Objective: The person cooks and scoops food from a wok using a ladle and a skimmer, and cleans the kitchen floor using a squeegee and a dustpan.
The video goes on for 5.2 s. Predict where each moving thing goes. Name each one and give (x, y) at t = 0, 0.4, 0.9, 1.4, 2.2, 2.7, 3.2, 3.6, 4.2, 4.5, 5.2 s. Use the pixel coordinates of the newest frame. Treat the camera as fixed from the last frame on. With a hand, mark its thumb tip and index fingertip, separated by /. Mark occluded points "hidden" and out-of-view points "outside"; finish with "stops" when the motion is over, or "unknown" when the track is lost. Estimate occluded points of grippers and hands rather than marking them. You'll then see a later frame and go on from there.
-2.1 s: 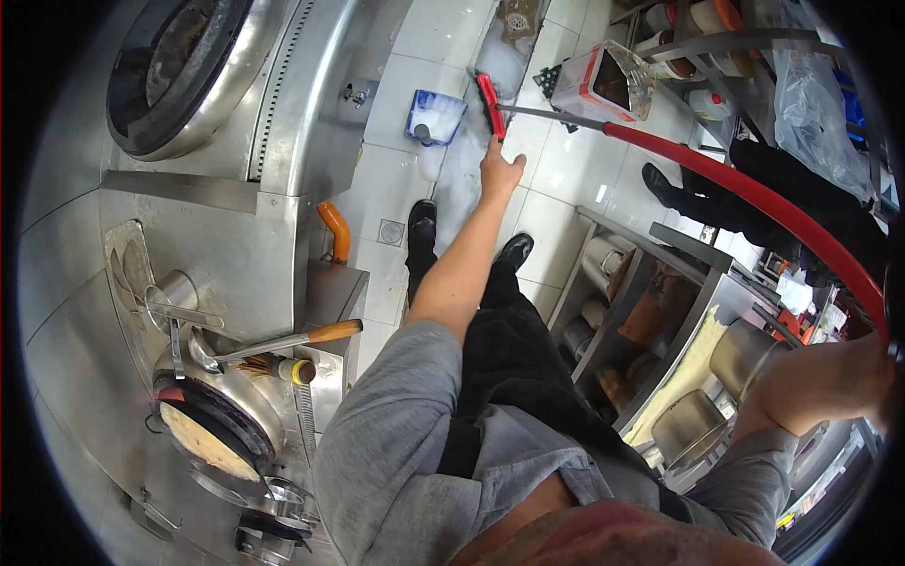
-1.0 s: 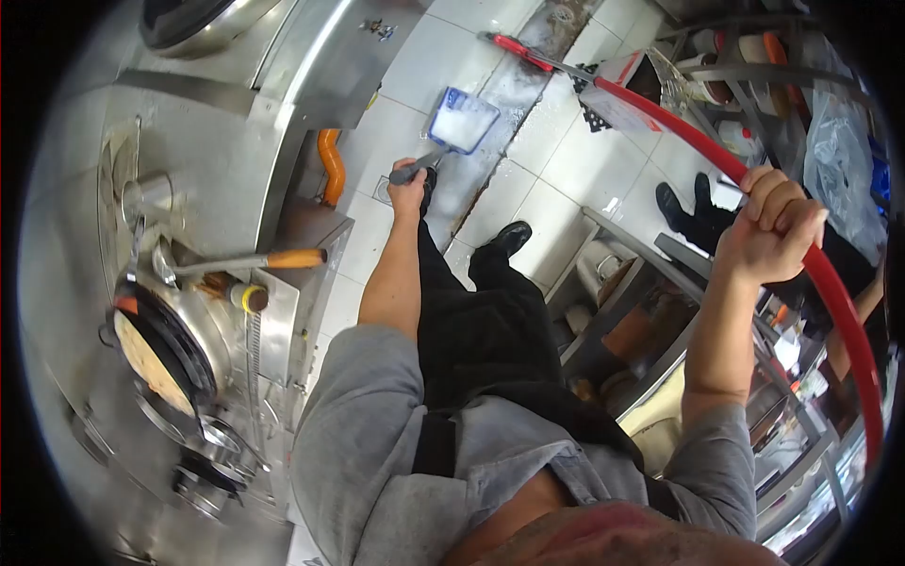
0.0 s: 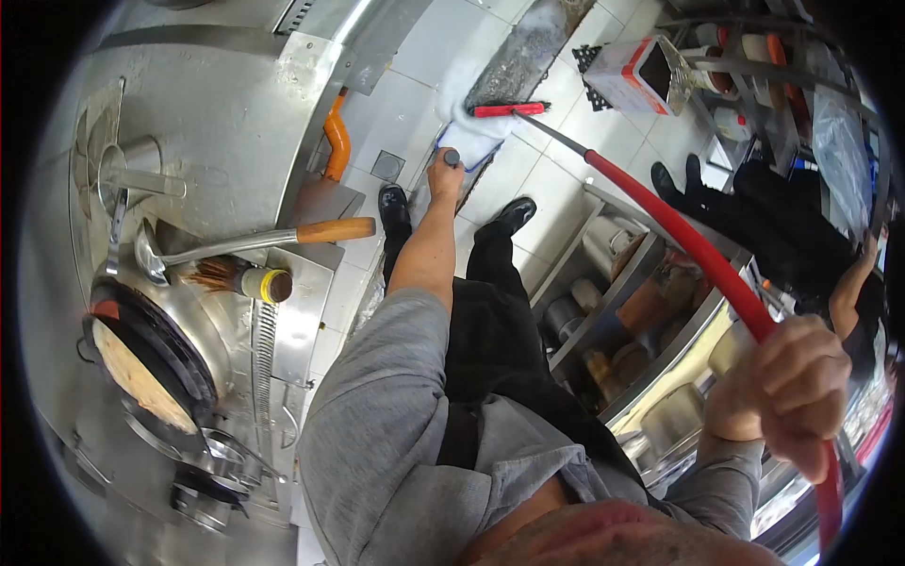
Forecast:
red-handled floor squeegee: (593, 158) (607, 194) (489, 296) (583, 206) (648, 334) (767, 432) (837, 219) (759, 88) (730, 90) (737, 79) (789, 81)
blue long-handled dustpan: (468, 146) (462, 157) (446, 177) (463, 175) (473, 169) (480, 129) (505, 74) (483, 53) (468, 59) stops
left hand: (457, 162)/(451, 153) (434, 195)/(430, 183) (446, 194)/(445, 184) (446, 200)/(437, 188) (471, 199)/(459, 186) (517, 185)/(506, 167) (482, 127)/(465, 116) (485, 74)/(470, 64) (346, 305)/(335, 337) (351, 285)/(320, 299) (503, 89)/(461, 80)
right hand: (801, 489)/(793, 414) (809, 507)/(790, 454) (727, 540)/(693, 478) (837, 474)/(804, 439) (818, 479)/(791, 468) unknown

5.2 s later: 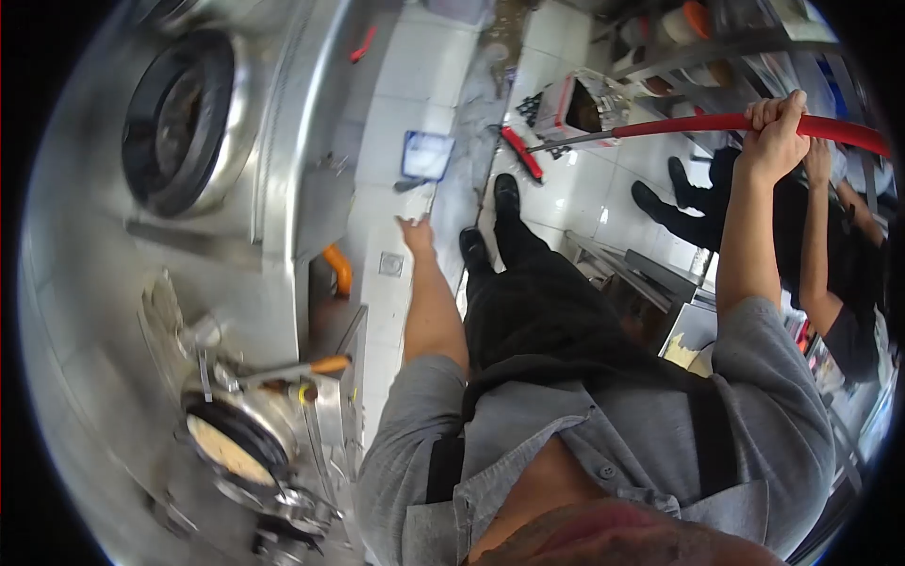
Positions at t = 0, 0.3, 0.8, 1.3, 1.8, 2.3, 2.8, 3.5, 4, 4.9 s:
red-handled floor squeegee: (619, 132) (669, 135) (742, 116) (711, 113) (704, 132) stops
blue long-handled dustpan: (426, 157) (426, 156) (436, 132) (434, 124) stops
steel ladle with wooden handle: (280, 374) (280, 374) (280, 374) (280, 374) (280, 374) (280, 374) (280, 374) (257, 436) (218, 448) (255, 517)
small steel bowl: hidden hidden hidden hidden (294, 498) (294, 498) (294, 498) (294, 498) (294, 498) (245, 504)
left hand: (426, 215)/(396, 216) (415, 165)/(402, 163) (425, 145)/(395, 144) (440, 266)/(409, 252) (456, 361)/(433, 350) (468, 431)/(460, 428) (481, 445)/(476, 443) (408, 499)/(411, 494) (313, 510)/(318, 508) (251, 512)/(251, 509)
right hand: (797, 94)/(781, 114) (839, 163)/(820, 173) (830, 100)/(820, 112) (764, 78)/(781, 93) (572, 168)/(579, 144) (439, 338)/(438, 318) (283, 420)/(277, 404) (307, 437)/(307, 433) (269, 452)/(269, 453) (316, 528)/(312, 524)

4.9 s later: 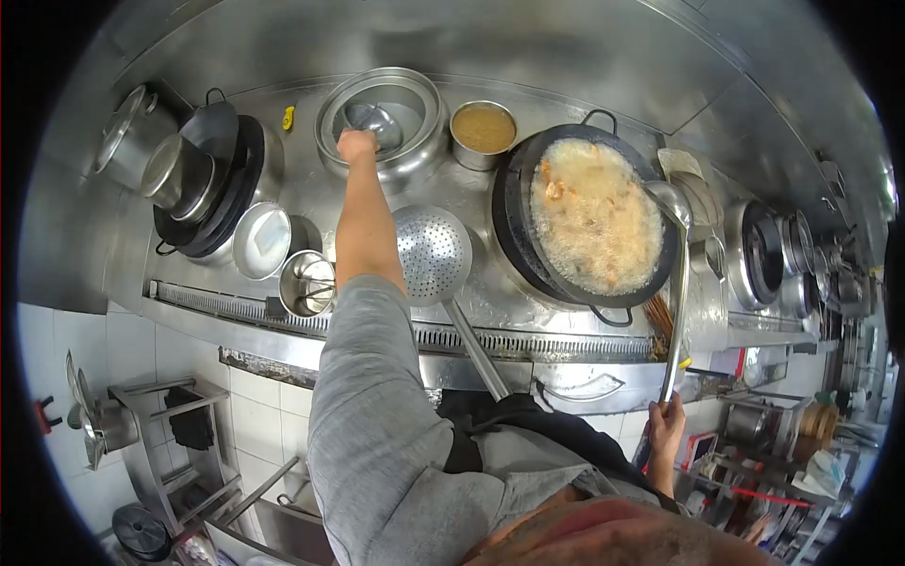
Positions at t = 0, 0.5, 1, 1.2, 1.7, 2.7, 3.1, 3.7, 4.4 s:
steel ladle with wooden handle: (682, 300) (673, 340) (669, 423) (667, 438) (666, 431) (662, 415) (671, 412) (705, 307) (673, 306)
small steel bowl: (372, 127) (365, 188) (400, 267) (382, 274) (379, 324) (287, 317) (293, 282) stops
large perforated steel skimmer: (428, 256) (428, 256) (428, 256) (428, 256) (428, 256) (428, 256) (428, 256) (445, 216) (557, 195)
left hand: (363, 135)/(363, 136) (349, 205)/(351, 204) (386, 275)/(387, 280) (387, 316)/(381, 308) (377, 348)/(375, 349) (273, 354)/(274, 353) (441, 370)/(444, 368) (508, 412)/(494, 399) (593, 308)/(588, 310)
right hand: (655, 404)/(659, 397) (639, 428)/(643, 424) (636, 493)/(640, 482) (635, 505)/(640, 493) (629, 496)/(632, 489) (622, 486)/(628, 477) (664, 476)/(675, 461) (694, 376)/(701, 361) (660, 353)/(658, 351)

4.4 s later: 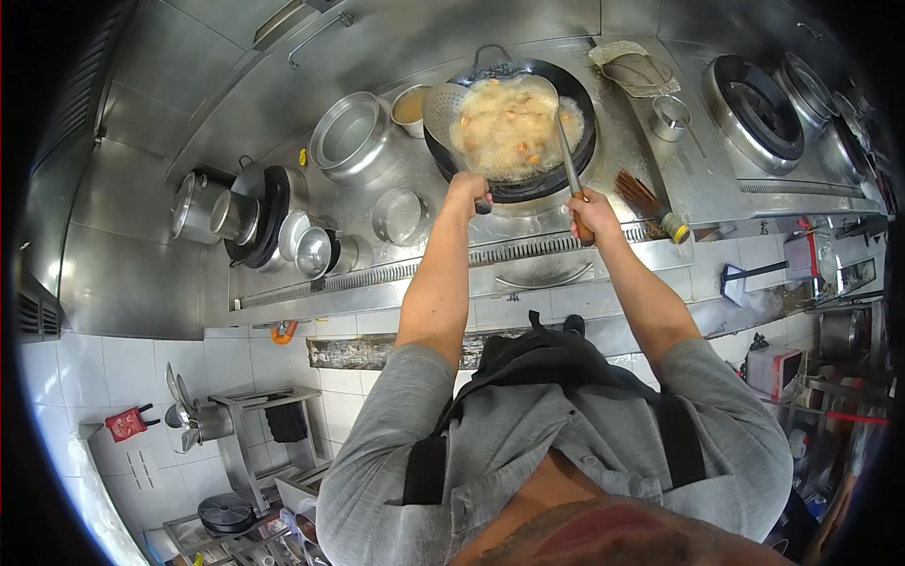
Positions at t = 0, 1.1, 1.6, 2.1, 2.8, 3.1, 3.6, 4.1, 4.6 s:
steel ladle with wooden handle: (566, 153) (542, 134) (561, 119) (575, 111) (683, 181) (671, 197) stops
large perforated steel skimmer: (460, 123) (505, 123) (504, 117) (512, 119) (489, 124) (477, 113) (460, 123) (447, 135) (386, 183)
wire mesh strainer: (638, 72) (638, 72) (638, 72) (638, 72) (638, 72) (638, 72) (638, 72) (637, 70) (582, 41)
batch of fried meat pieces: (509, 127) (510, 113) (505, 109) (511, 112) (490, 117) (480, 106) (465, 115) (450, 128) (385, 176)
left hand: (483, 184)/(483, 188) (502, 184)/(497, 187) (495, 185)/(493, 187) (497, 193)/(496, 194) (483, 193)/(487, 194) (480, 179)/(487, 180) (474, 183)/(481, 183) (462, 202)/(471, 202) (400, 261)/(405, 259)
right hand: (568, 201)/(570, 201) (561, 203)/(564, 174) (597, 198)/(600, 164) (615, 193)/(615, 158) (706, 259)/(710, 232) (709, 255)/(705, 233) (720, 157)/(726, 143) (700, 134)/(698, 122) (660, 151)/(657, 133)

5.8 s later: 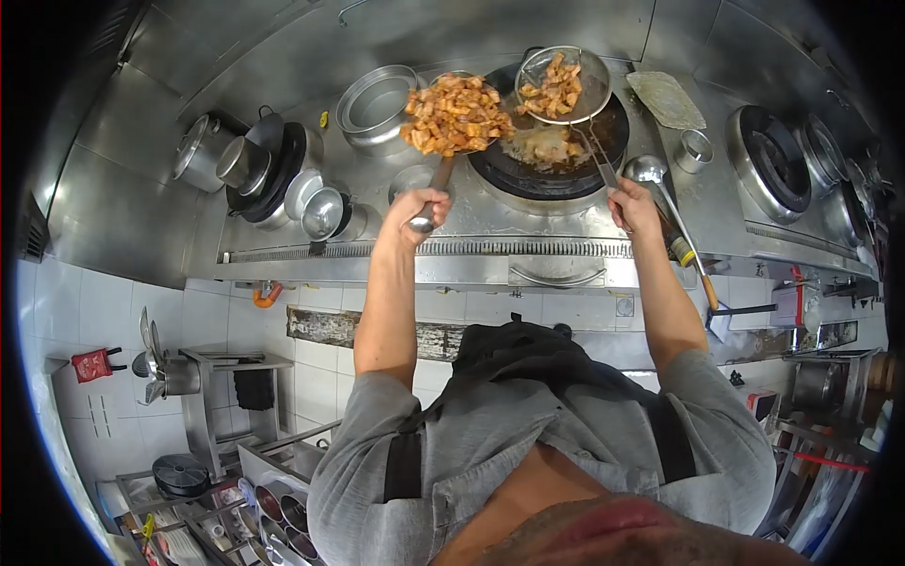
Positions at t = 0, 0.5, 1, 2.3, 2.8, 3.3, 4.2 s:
large perforated steel skimmer: (454, 119) (535, 120) (542, 126) (504, 68) (507, 104) (537, 119) (494, 115)
wire mesh strainer: (563, 85) (558, 68) (542, 51) (545, 105) (600, 76) (561, 55) (604, 80)
batch of fried meat pieces: (454, 115) (536, 114) (543, 121) (505, 62) (507, 100) (537, 114) (495, 109)
left hand: (443, 195)/(442, 197) (525, 168)/(519, 168) (523, 178)/(518, 177) (489, 114)/(494, 122) (494, 160)/(494, 162) (522, 171)/(517, 170) (472, 186)/(478, 187)
right hand: (610, 190)/(606, 182) (645, 193)/(644, 169) (642, 195)/(639, 169) (578, 168)/(577, 171) (650, 184)/(650, 169) (661, 183)/(660, 159) (669, 175)/(668, 157)

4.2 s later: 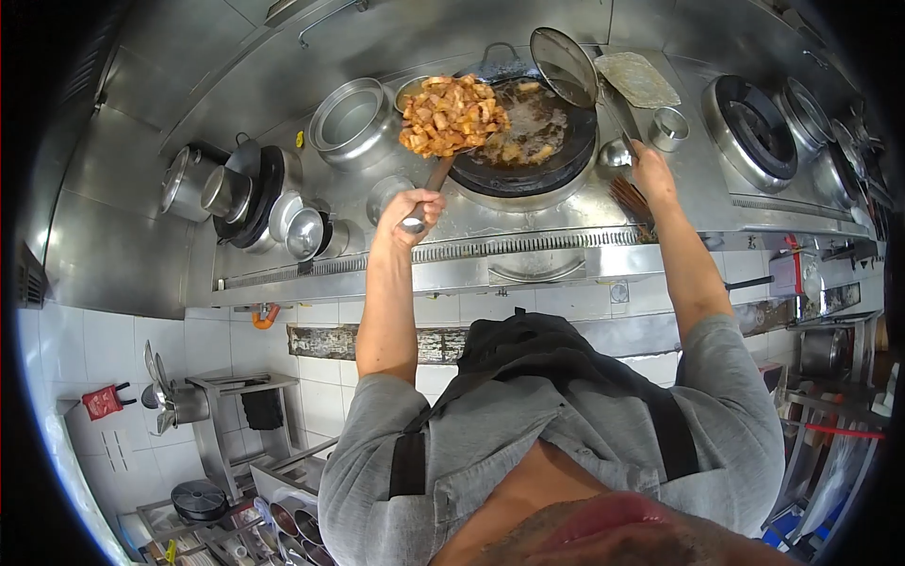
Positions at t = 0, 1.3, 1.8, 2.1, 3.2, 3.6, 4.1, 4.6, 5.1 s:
large perforated steel skimmer: (451, 120) (382, 202) (371, 201) (367, 186) (386, 175) stops
wire mesh strainer: (564, 68) (469, 111) (367, 145) (341, 143) (524, 53) (530, 102) (495, 113) (476, 120) (406, 117)
batch of fried meat pieces: (451, 115) (386, 197) (377, 195) (374, 180) (385, 171) stops
single fried meat piece: hidden (379, 242) (379, 242) (379, 242) (361, 236) (355, 234) (447, 124) hidden hidden
left hand: (433, 195)/(439, 195) (392, 266)/(396, 265) (387, 262)/(387, 263) (383, 248)/(382, 250) (383, 238)/(379, 241) (361, 232)/(357, 235) (419, 117)/(410, 110) (359, 299)/(381, 318) (435, 388)/(436, 394)
right hand: (638, 158)/(635, 139) (567, 202)/(565, 189) (475, 202)/(470, 186) (453, 180)/(444, 162) (605, 161)/(612, 153) (589, 193)/(590, 201) (562, 201)/(566, 212) (532, 196)/(533, 208) (489, 201)/(490, 209)

